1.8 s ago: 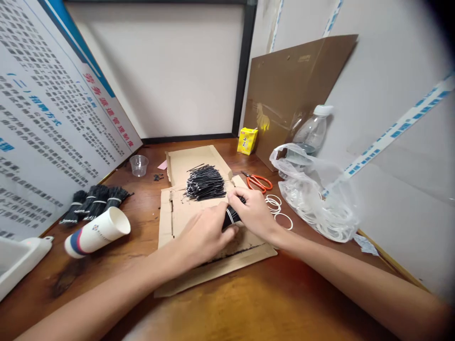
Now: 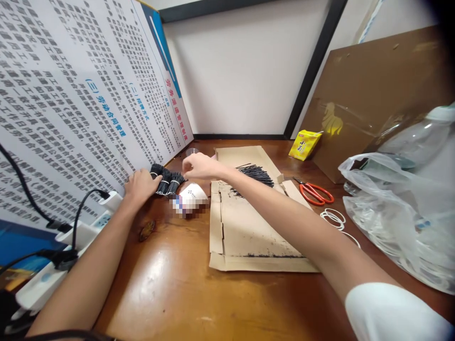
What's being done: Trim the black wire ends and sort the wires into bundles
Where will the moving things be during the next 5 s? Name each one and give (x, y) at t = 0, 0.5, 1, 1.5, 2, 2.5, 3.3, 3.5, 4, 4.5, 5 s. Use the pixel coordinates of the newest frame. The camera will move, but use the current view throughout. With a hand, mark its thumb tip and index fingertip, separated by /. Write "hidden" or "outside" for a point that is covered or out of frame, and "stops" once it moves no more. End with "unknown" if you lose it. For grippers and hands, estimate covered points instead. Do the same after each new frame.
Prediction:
banded black wire bundle: (155, 171) (159, 175) (161, 174) (162, 174) (163, 172) (164, 174) (163, 167) stops
white paper cup: (191, 200) (191, 200) (191, 200) (191, 200) (191, 200) (191, 200) (157, 191) (152, 190) (160, 189) stops
left hand: (162, 176)/(150, 176) (159, 180)/(156, 176) stops
right hand: (188, 178)/(186, 177) (163, 185)/(168, 174) (162, 182)/(170, 172) (175, 172)/(177, 169) (182, 185)/(172, 186) (184, 177)/(176, 182) (265, 181)/(263, 185) (267, 195)/(265, 200) (265, 199)/(268, 204) (267, 197)/(264, 202) (267, 196)/(265, 202)

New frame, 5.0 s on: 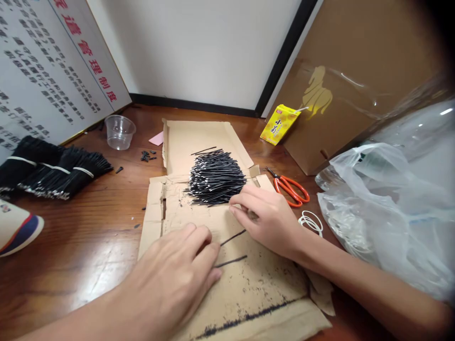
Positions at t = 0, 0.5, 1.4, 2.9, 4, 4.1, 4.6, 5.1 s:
left hand: (222, 267)/(215, 259) (212, 255)/(208, 266) (206, 254)/(208, 267) (205, 252)/(206, 265) (211, 262)/(218, 265) (209, 263)/(217, 267) (213, 259)/(215, 263) (214, 259)/(223, 250)
right hand: (233, 210)/(230, 217) (245, 224)/(242, 231) (236, 203)/(231, 207) (232, 230)/(235, 233) (231, 211)/(229, 215) (231, 208)/(229, 212) (233, 228)/(235, 238) (231, 220)/(233, 229)

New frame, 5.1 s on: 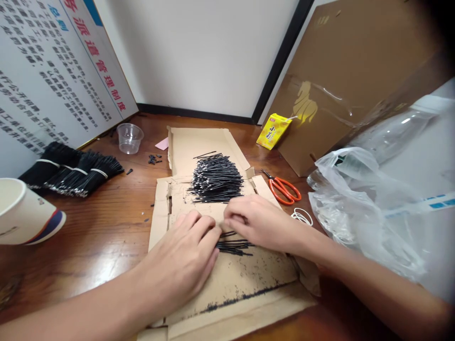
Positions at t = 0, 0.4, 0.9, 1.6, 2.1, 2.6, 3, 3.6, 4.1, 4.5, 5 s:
left hand: (215, 245)/(223, 239) (209, 245)/(217, 249) (209, 245)/(219, 249) (210, 245)/(217, 250) (214, 244)/(220, 246) (208, 245)/(216, 251) (208, 244)/(216, 250) (210, 244)/(221, 242) (209, 247)/(222, 243) (207, 247)/(221, 244) (209, 245)/(223, 240)
right hand: (230, 214)/(232, 223) (235, 201)/(236, 206) (238, 206)/(237, 213) (237, 202)/(235, 208) (235, 213)/(234, 220) (233, 202)/(231, 207) (233, 204)/(231, 210) (233, 207)/(229, 211) (230, 201)/(227, 204) (232, 204)/(231, 209) (232, 205)/(230, 210)

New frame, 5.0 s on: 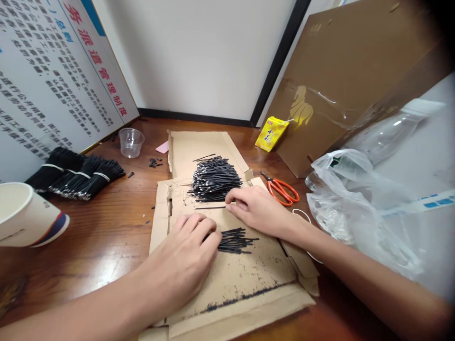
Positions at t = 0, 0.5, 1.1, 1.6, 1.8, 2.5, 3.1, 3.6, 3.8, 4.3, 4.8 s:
left hand: (209, 246)/(223, 241) (208, 246)/(223, 242) (207, 246)/(222, 242) (211, 244)/(224, 242) (212, 244)/(223, 241) (212, 244)/(223, 242) (217, 243)/(225, 237) (214, 245)/(227, 240) (210, 245)/(230, 240) (208, 245)/(231, 249) (210, 244)/(233, 250)
right hand: (231, 207)/(230, 212) (234, 198)/(231, 204) (234, 204)/(232, 210) (233, 207)/(234, 213) (233, 208)/(235, 214) (234, 207)/(236, 213) (252, 257)/(250, 270) (257, 254)/(249, 261) (257, 257)/(251, 265) (268, 252)/(259, 257) (262, 252)/(253, 257)

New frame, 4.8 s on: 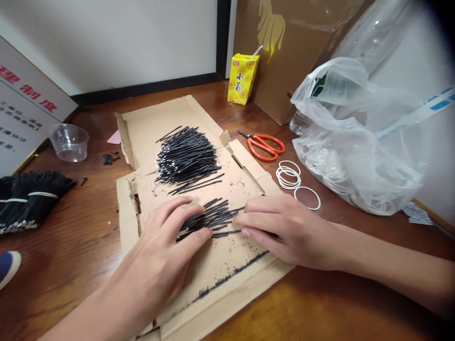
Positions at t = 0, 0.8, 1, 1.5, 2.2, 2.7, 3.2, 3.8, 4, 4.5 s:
left hand: (186, 237)/(212, 235) (183, 241)/(216, 228) (184, 241)/(218, 232) (186, 242)/(220, 235) (190, 240)/(220, 235) (191, 243)/(221, 238) (192, 242)/(221, 238) (194, 243)/(221, 240) stops
right hand: (245, 226)/(237, 232) (239, 234)/(228, 237) (245, 219)/(238, 226) (244, 218)/(237, 223) (242, 222)/(232, 221) (243, 216)/(234, 219) (243, 216)/(231, 217) (235, 224)/(225, 216) (235, 220)/(224, 214) (233, 219)/(222, 210)

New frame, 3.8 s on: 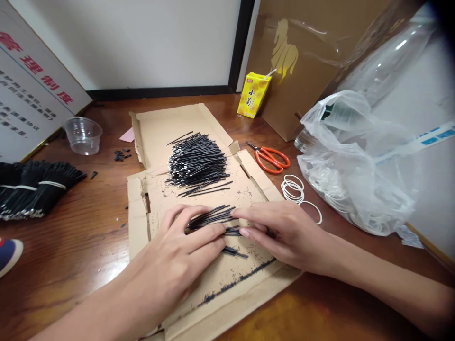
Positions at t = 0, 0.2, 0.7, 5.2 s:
small bunch of loose black wires: (215, 220) (214, 220) (214, 220) (224, 285)
right hand: (244, 229)/(233, 221) (244, 226)/(233, 219) (242, 225)/(231, 215) (228, 260)/(230, 261)

